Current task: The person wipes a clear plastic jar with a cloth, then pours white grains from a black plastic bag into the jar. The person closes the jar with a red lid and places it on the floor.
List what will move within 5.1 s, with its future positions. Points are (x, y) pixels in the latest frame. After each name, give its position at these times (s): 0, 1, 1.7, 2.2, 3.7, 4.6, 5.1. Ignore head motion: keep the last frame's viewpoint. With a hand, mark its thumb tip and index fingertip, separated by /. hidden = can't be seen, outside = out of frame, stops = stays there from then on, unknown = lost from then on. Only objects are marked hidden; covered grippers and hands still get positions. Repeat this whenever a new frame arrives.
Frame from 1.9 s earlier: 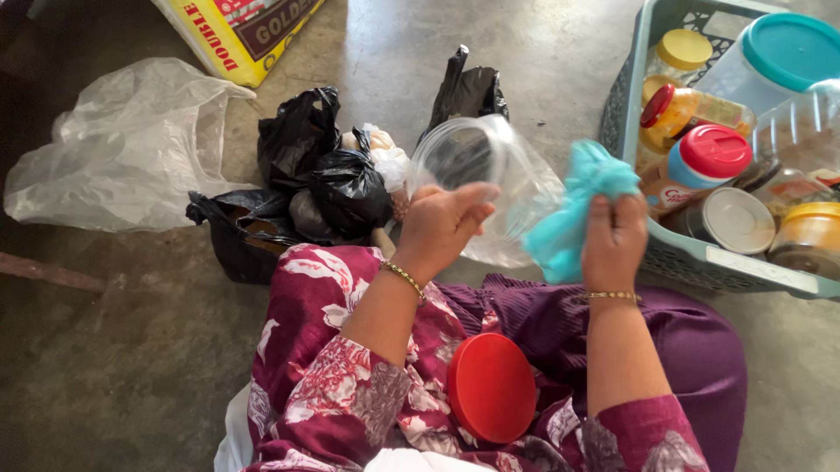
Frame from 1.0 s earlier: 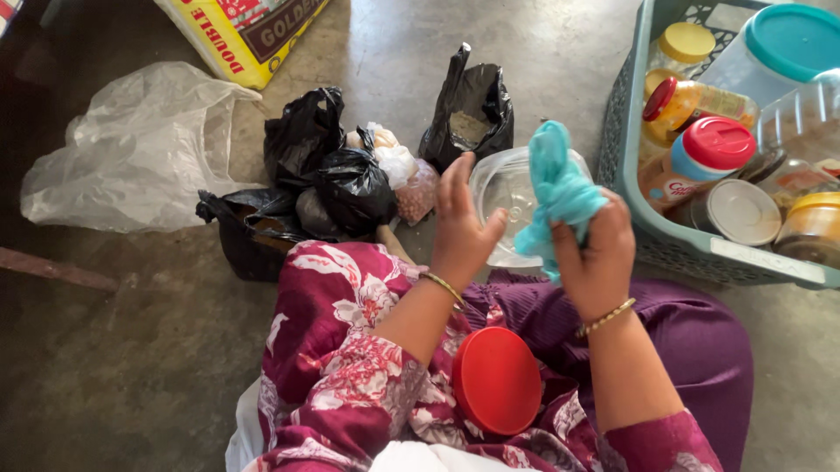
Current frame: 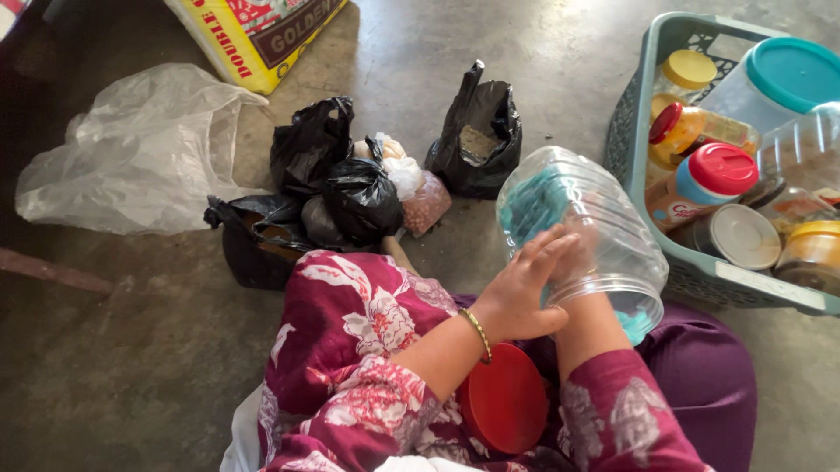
large clear plastic jar: (583, 236) (550, 208) (563, 229) (592, 244) (581, 239) (598, 254) (578, 251)
turquoise cloth: (545, 216) (538, 230) (528, 255) (553, 212) (501, 221) (517, 262) (514, 232)
left hand: (562, 315)/(574, 236) (448, 208)/(505, 194) (476, 219)/(527, 223) (497, 238)/(551, 230) (472, 237)/(529, 227) (498, 227)/(543, 221) (505, 237)/(516, 221)
right hand: (593, 204)/(559, 183) (468, 225)/(463, 210) (510, 292)/(503, 258) (518, 206)/(520, 194) (492, 235)/(488, 221) (501, 225)/(500, 200) (496, 240)/(495, 206)

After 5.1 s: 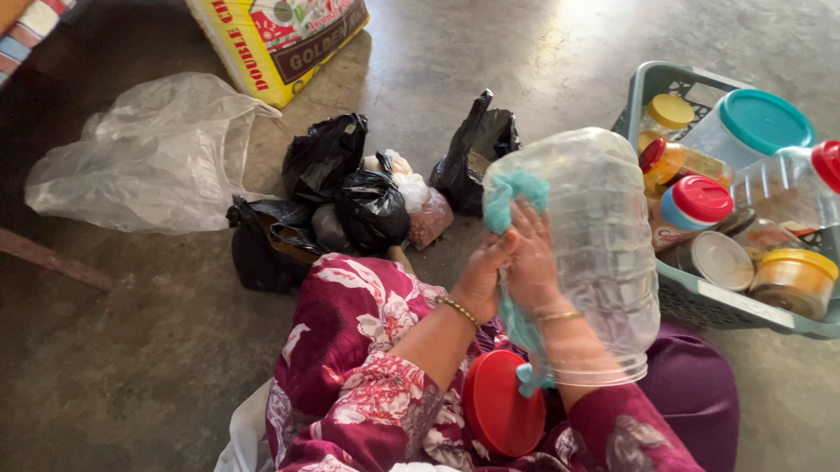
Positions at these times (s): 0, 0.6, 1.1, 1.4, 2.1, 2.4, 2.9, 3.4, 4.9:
large clear plastic jar: (574, 253) (572, 244) (554, 234) (545, 214) (582, 261) (592, 263) (585, 253) (592, 261) (536, 189)
turquoise cloth: (514, 236) (518, 222) (517, 216) (517, 216) (527, 253) (531, 270) (521, 247) (533, 242) (532, 267)
left hand: (509, 239)/(516, 226) (472, 216)/(523, 209) (461, 214)/(503, 210) (452, 209)/(498, 203) (533, 246)/(531, 226) (535, 245)/(539, 242) (518, 234)/(522, 217) (525, 247)/(523, 231) (477, 217)/(491, 214)
right hand: (498, 243)/(498, 211) (490, 220)/(491, 214) (486, 224)/(499, 208) (484, 240)/(499, 216) (512, 224)/(515, 217) (531, 225)/(531, 217) (539, 216)/(521, 209) (563, 221)/(524, 209) (518, 309)/(526, 298)

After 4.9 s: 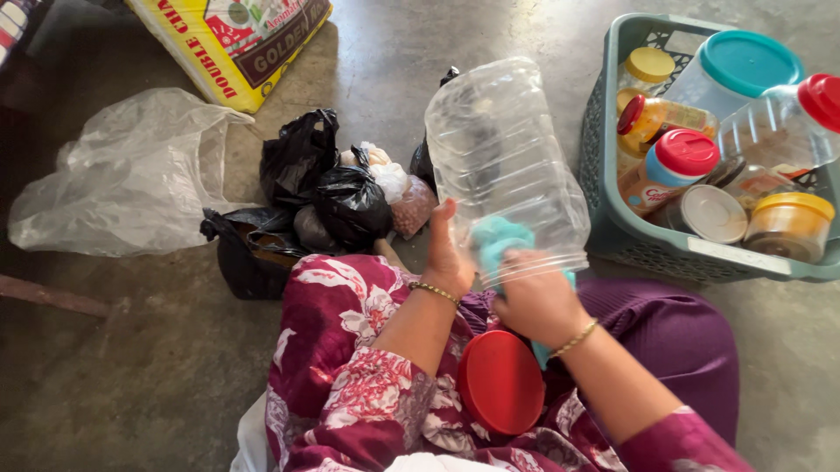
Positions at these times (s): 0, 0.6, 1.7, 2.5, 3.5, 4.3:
large clear plastic jar: (507, 170) (498, 156) (500, 171) (558, 153) (523, 187) (517, 207)
turquoise cloth: (509, 252) (505, 261) (484, 262) (574, 311) (544, 272) (544, 272)
left hand: (449, 206)/(467, 202) (452, 200)/(478, 207) (442, 208)/(473, 210) (511, 244)/(468, 169) (487, 224)/(467, 189) (483, 224)/(483, 199)
right hand: (501, 295)/(509, 283) (511, 276)/(500, 249) (499, 261)/(481, 257) (643, 212)/(616, 179) (575, 200)/(604, 185) (505, 278)/(511, 228)

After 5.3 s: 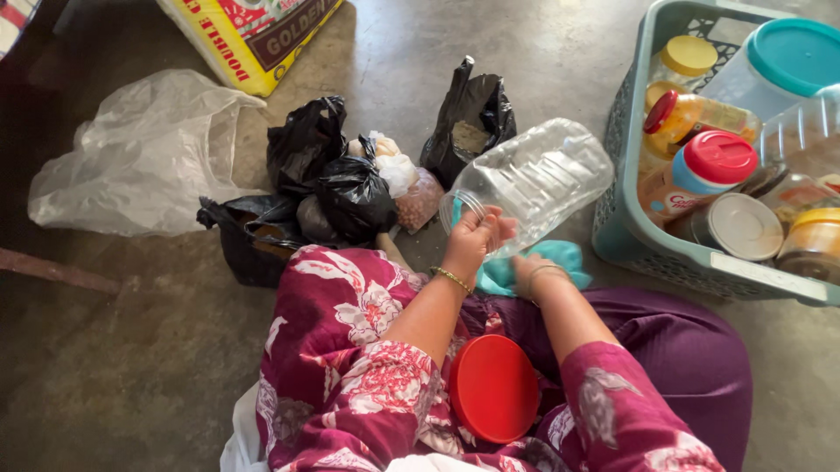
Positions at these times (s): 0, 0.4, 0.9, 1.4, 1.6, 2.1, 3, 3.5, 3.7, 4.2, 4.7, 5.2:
large clear plastic jar: (530, 187) (513, 176) (506, 203) (515, 218) (505, 213) (500, 213) (498, 217) (519, 218) (513, 217) (509, 223) (514, 227) (510, 231)
turquoise cloth: (533, 267) (556, 257) (583, 264) (517, 219) (504, 243) (566, 228) (583, 246) (518, 251) (535, 257) (516, 246) (506, 264) (520, 268)
left hand: (491, 217)/(499, 214) (496, 216)/(500, 206) (499, 240)/(512, 213) (515, 230)/(509, 232) (470, 205)/(480, 214) (460, 193)/(472, 203) (434, 211)/(420, 202) (482, 208)/(459, 177) (485, 203)/(464, 155) (481, 191)/(489, 162) stops
right hand: (514, 290)/(517, 265) (619, 242)/(623, 237) (595, 238)/(612, 235) (517, 173)/(519, 156) (479, 227)/(486, 193) (547, 219)/(553, 187) (537, 224)/(551, 187) (556, 203)/(549, 175) (568, 190)/(579, 153) (507, 247)/(494, 227) (526, 246)/(498, 228) (522, 221)/(497, 201)

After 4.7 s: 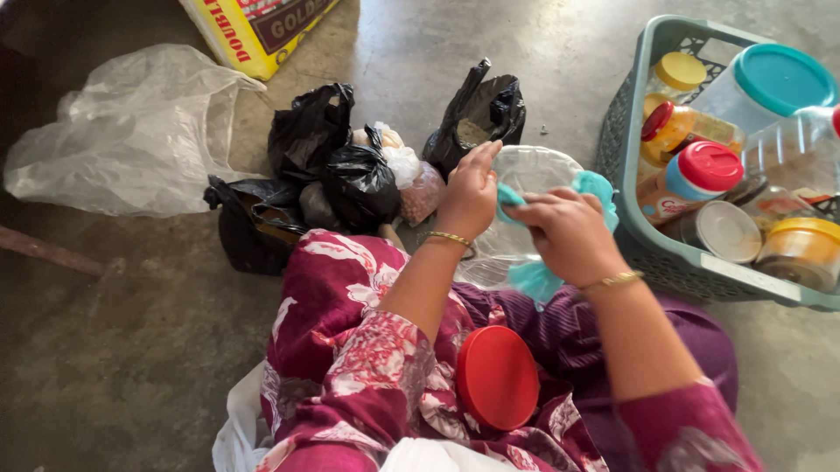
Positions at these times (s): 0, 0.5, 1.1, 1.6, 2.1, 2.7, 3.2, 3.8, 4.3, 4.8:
large clear plastic jar: (521, 214) (517, 217) (513, 212) (521, 211) (516, 205) (530, 205) (522, 186) (512, 213) (557, 192) (532, 193)
turquoise cloth: (558, 229) (565, 230) (561, 220) (558, 240) (581, 248) (513, 245) (541, 236) (556, 278) stops
left hand: (490, 173)/(498, 144) (489, 174)/(496, 146) (486, 175)/(492, 146) (484, 171)/(491, 145) (475, 176)/(458, 140) (471, 206)/(433, 177) (464, 211)/(436, 180) (434, 223)/(417, 206) (481, 230)/(452, 186) (485, 222)/(470, 205)
right hand: (537, 230)/(511, 212) (533, 206)/(509, 186) (540, 147)/(545, 127) (553, 225)/(559, 202) (575, 204)/(559, 189) (506, 238)/(487, 211) (528, 239)/(517, 212) (567, 220)/(591, 203) (555, 222)/(544, 165) (544, 223)/(546, 171)

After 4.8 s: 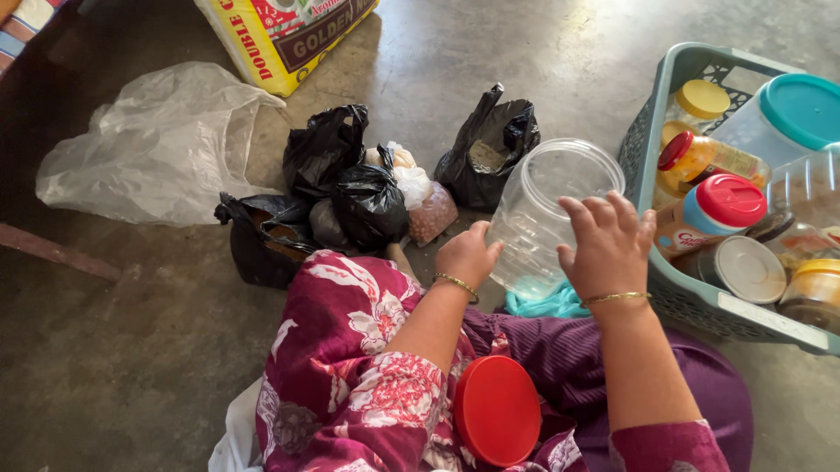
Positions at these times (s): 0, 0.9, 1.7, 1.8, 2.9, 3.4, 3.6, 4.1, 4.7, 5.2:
large clear plastic jar: (551, 218) (572, 234) (572, 234) (572, 234) (572, 234) (572, 234) (572, 234) (572, 234) (531, 236) (507, 233)
black plastic bag of white grains: (487, 155) (487, 155) (508, 163) (502, 175) (512, 108) (523, 280) (544, 304) (659, 313) (654, 326) (584, 319)
left hand: (500, 246)/(485, 226) (491, 144)/(470, 110) (504, 140)/(506, 116) (498, 154)/(498, 132) (546, 1)/outside (643, 133)/(627, 54) (761, 269)/(741, 146) (566, 202)/(568, 163) (524, 231)/(544, 232) (651, 252)/(644, 244)
right hand: (562, 252)/(566, 200) (483, 284)/(478, 273) (478, 298)/(470, 284) (479, 299)/(471, 286) (488, 325)/(478, 311) (470, 265)/(590, 205) (486, 246)/(531, 203) (729, 249)/(692, 250) (716, 259)/(689, 269) (583, 261)/(605, 243)

